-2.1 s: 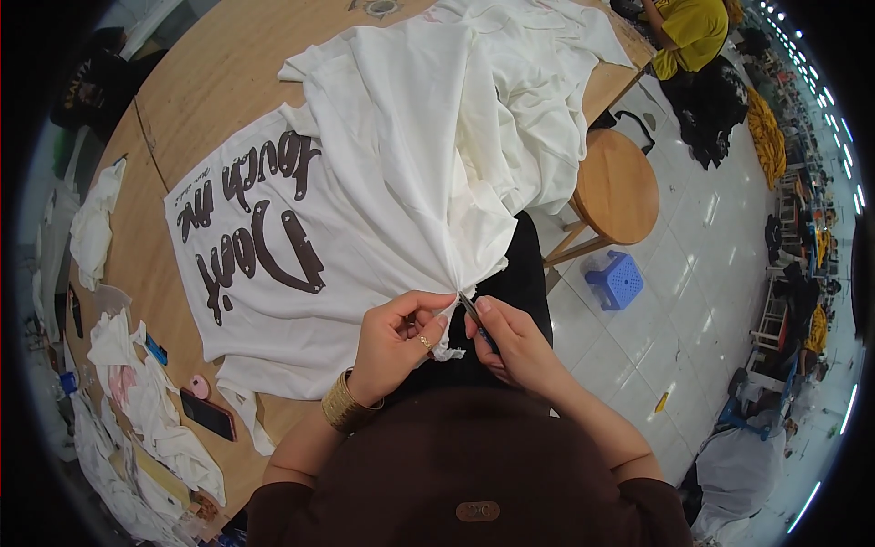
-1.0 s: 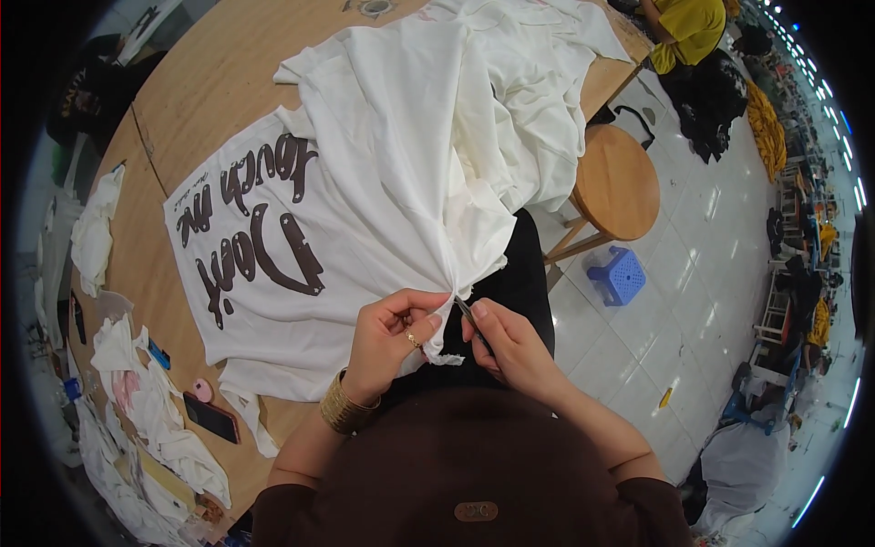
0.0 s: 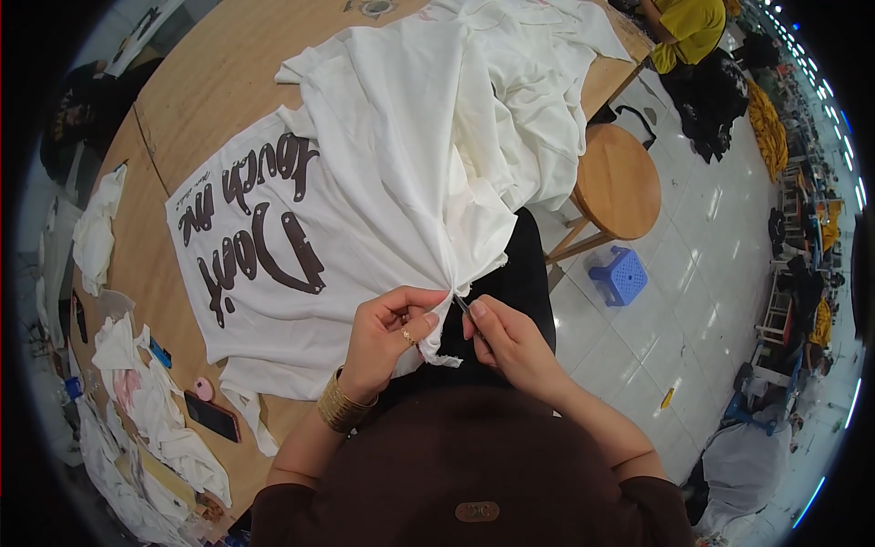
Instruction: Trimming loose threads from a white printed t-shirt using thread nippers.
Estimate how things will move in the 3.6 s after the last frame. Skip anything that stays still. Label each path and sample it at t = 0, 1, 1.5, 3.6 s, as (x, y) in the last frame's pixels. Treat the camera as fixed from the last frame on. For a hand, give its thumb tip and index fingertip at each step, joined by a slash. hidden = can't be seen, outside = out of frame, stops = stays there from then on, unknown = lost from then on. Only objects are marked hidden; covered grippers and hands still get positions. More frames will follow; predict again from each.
blue-handled thread nippers: (474, 324) (487, 307) (509, 303) (478, 325)
left hand: (434, 315)/(443, 294) (434, 314)/(444, 295) (466, 294)/(455, 281) (442, 310)/(444, 295)
right hand: (479, 302)/(473, 335) (460, 305)/(478, 289) (484, 301)/(497, 283) (482, 297)/(463, 330)

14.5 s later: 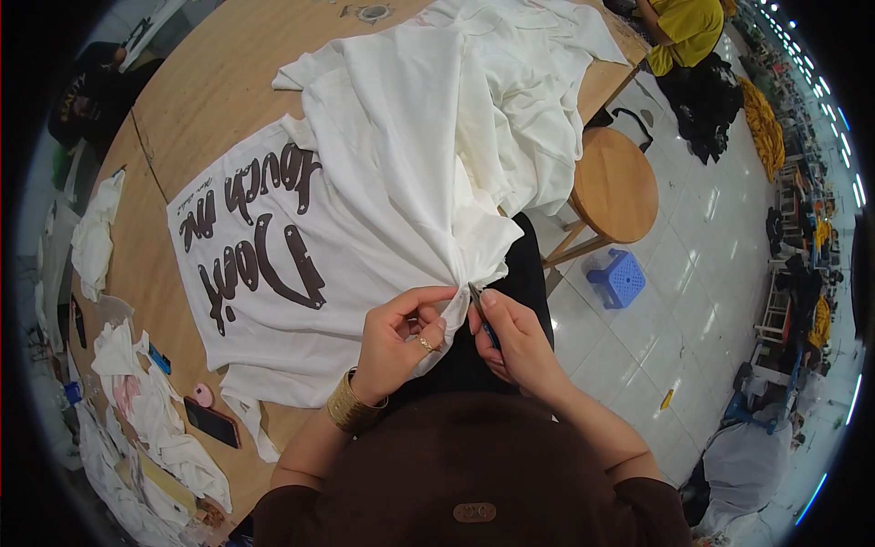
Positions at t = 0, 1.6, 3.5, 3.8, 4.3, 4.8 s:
blue-handled thread nippers: (485, 323) (482, 324) (483, 326) (479, 319) (498, 303) (503, 295)
right hand: (490, 291)/(476, 327) (484, 292)/(472, 326) (485, 296)/(472, 332) (481, 297)/(474, 328) (484, 298)/(483, 309) (474, 289)/(491, 272)

